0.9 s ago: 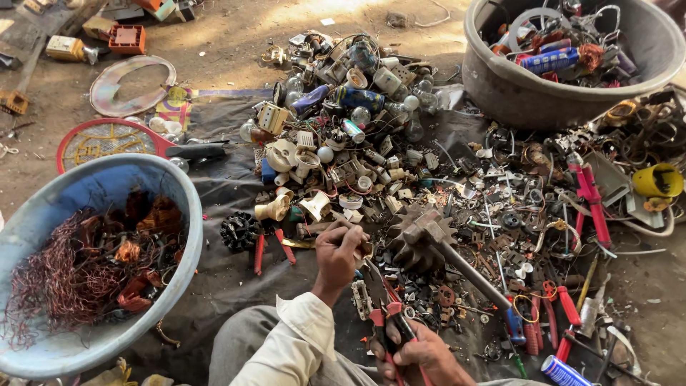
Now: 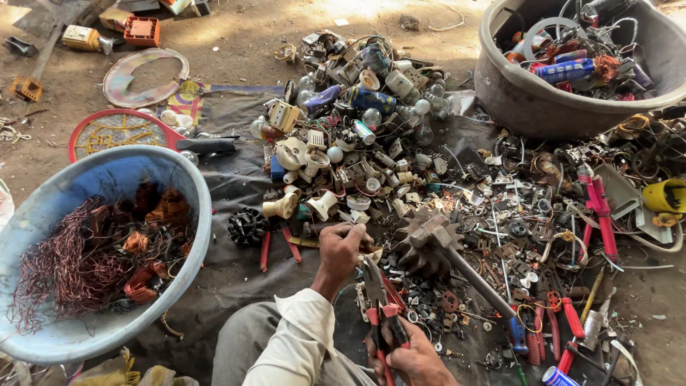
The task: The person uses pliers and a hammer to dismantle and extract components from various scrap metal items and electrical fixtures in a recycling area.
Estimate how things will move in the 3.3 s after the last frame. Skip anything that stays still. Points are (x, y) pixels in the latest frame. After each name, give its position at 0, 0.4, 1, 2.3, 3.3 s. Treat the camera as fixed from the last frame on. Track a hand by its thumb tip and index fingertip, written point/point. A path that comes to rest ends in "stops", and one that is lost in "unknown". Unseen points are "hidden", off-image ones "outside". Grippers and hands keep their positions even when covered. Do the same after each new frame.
red and black pliers: (382, 310) (374, 318) (464, 244) (449, 269) (406, 316)
small cream plastic bulb holder: (366, 250) (351, 244) (369, 249) (378, 250) (373, 274)
left hand: (363, 226)/(370, 240) (343, 221)/(351, 234) (359, 224)/(359, 240) (374, 219)/(378, 239) (399, 242)/(384, 270)
right hand: (393, 361)/(373, 318) (384, 336)/(380, 319) (463, 276)/(455, 243) (466, 306)/(445, 268) (433, 354)/(402, 320)

